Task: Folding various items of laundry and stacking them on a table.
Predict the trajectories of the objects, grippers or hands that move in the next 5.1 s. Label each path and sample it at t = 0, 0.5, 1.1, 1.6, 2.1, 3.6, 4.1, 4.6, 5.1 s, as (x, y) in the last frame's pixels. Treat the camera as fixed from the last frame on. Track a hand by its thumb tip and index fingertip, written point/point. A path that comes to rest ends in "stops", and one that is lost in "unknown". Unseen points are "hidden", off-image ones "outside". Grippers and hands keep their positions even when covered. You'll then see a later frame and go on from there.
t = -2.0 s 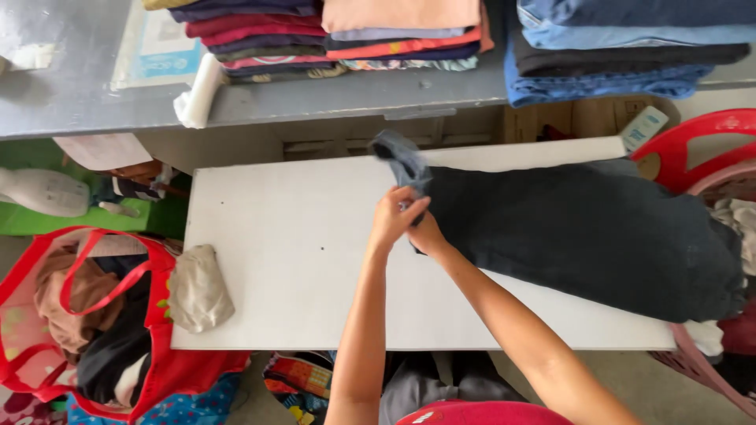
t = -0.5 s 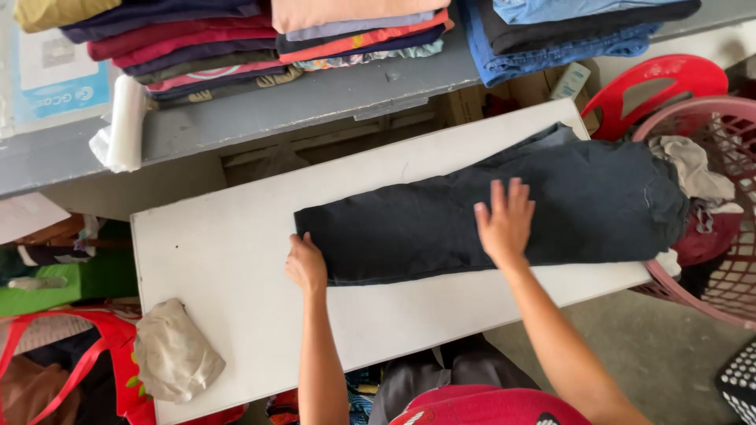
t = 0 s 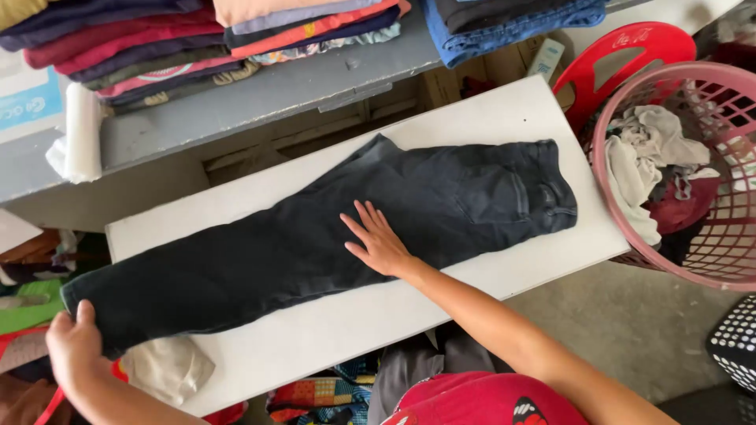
dark navy trousers: (337, 236) (430, 214) (442, 205) (447, 206) (478, 200) (558, 230) (504, 206) (529, 199) outside
left hand: (89, 304)/(95, 311) (478, 177)/(460, 139) (363, 189)/(346, 170) (353, 202)/(327, 190) (421, 196)/(399, 175) (526, 205)/(532, 196) (463, 202)/(451, 189) (519, 171)/(493, 157) outside
right hand: (346, 247)/(344, 214) (491, 170)/(488, 150) (492, 185)/(504, 158) (369, 157)/(375, 138) (423, 215)/(418, 185) (625, 247)/(631, 237) (591, 201)/(613, 188) (595, 191)/(579, 195) outside

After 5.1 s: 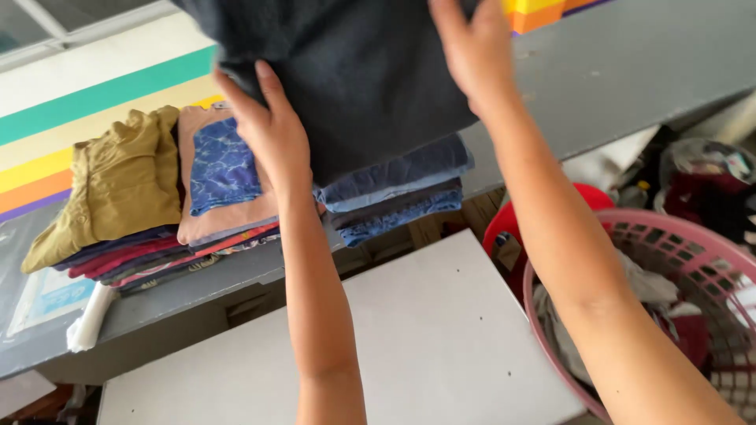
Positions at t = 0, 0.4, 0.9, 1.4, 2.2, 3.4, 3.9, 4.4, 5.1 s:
dark navy trousers: (354, 77) (411, 170) stops
maroon shorts: (685, 331) (685, 331) (685, 331) (685, 331) (726, 277) outside outside outside outside
left hand: (262, 67)/(225, 53) (336, 80)/(296, 48) (569, 303)/(566, 293) (564, 308)/(566, 295) (575, 302)/(582, 281) outside outside outside outside
right hand: outside/(454, 1) (442, 66)/(466, 50) (631, 302)/(648, 302) (615, 335)/(637, 351) (715, 297)/(718, 314) outside outside outside outside

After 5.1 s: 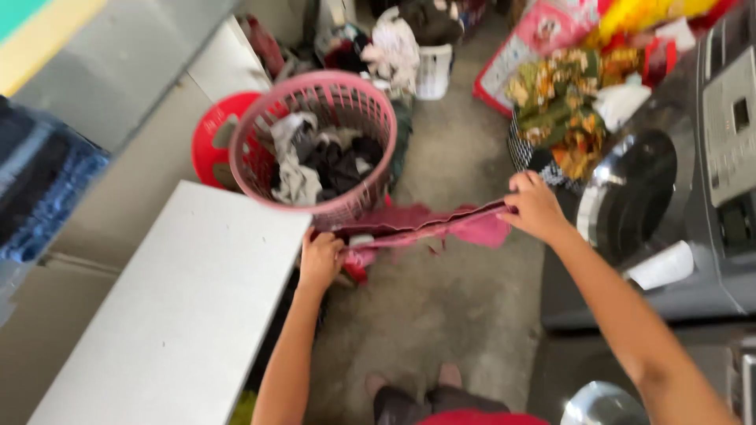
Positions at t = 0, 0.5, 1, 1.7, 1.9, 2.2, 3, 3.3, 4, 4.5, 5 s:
maroon shorts: (423, 229) (412, 259) (322, 236) (55, 218) (175, 264) (160, 250) (147, 263) outside outside outside hidden
left hand: (344, 252)/(341, 248) (370, 209)/(370, 201) (291, 248)/(277, 226) (94, 292)/(70, 272) (204, 338)/(195, 322) (144, 284)/(116, 275) (112, 295)/(108, 304) outside outside outside (264, 170)/(261, 166)
right hand: (498, 213)/(510, 204) (409, 196)/(420, 193) (322, 209)/(313, 185) (170, 216)/(141, 205) (261, 275)/(238, 258) (201, 218)/(188, 189) (138, 229)/(142, 208) outside outside outside (330, 148)/(338, 144)

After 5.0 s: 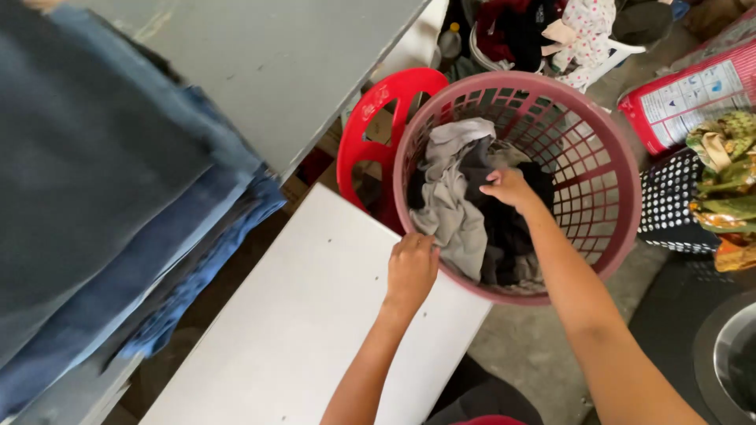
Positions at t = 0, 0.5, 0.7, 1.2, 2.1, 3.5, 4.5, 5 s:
black shorts: (506, 234) (506, 234) (506, 234) (500, 233) (618, 135) outside outside outside
left hand: (438, 254)/(435, 245) (468, 214)/(452, 194) (458, 233)/(450, 215) (456, 240)/(449, 229) (492, 206)/(470, 172) outside/(366, 423) outside outside
right hand: (483, 191)/(490, 183) (448, 241)/(452, 238) (496, 201)/(488, 203) (520, 203)/(525, 199) (593, 133)/(572, 133) (399, 362)/(387, 337) outside outside

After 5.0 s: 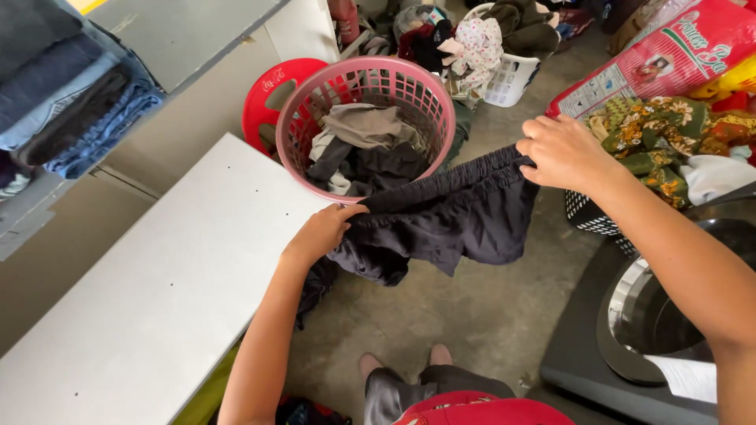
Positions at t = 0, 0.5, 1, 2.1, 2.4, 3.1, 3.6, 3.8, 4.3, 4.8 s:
black shorts: (437, 224) (470, 278) (431, 265) (231, 285) (54, 237) (168, 278) (185, 289) (183, 276) (167, 250) (157, 266)
left hand: (343, 227)/(363, 209) (343, 252)/(340, 243) (337, 258)/(330, 247) (140, 310)/(112, 297) outside (225, 358)/(214, 342) (101, 312)/(109, 319) (125, 280)/(122, 279) (101, 300)/(138, 296) (108, 278)/(123, 288)
right hand: (527, 166)/(534, 156) (524, 200)/(528, 203) (492, 215)/(492, 203) (174, 193)/(161, 192) (12, 111)/outside (260, 302)/(233, 291) (247, 308)/(224, 304) (224, 297)/(212, 288) (143, 212)/(141, 181) (148, 233)/(162, 228)

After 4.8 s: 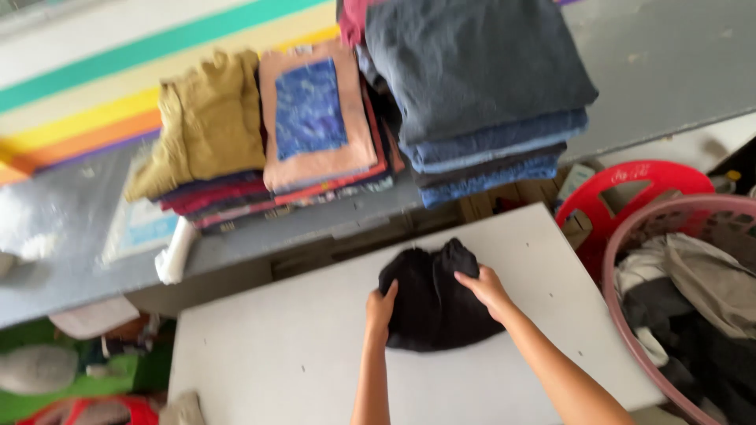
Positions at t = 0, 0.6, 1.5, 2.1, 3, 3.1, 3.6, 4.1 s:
black shorts: (437, 301) outside hidden hidden hidden hidden hidden hidden
grey-beige shorts: (712, 283) (712, 283) (712, 283) (712, 282) (653, 285) (625, 307) (504, 340) (540, 408)
left hand: (395, 282)/(391, 292) outside (720, 210)/(729, 185) (687, 305)/(677, 270) (700, 277)/(670, 240) (584, 272)/(558, 237) (429, 388)/(422, 353) outside
right hand: (456, 269)/(460, 265) outside (716, 203)/(713, 218) (738, 295)/(735, 315) (686, 342)/(682, 316) (696, 322)/(691, 305) (531, 374)/(567, 359) outside

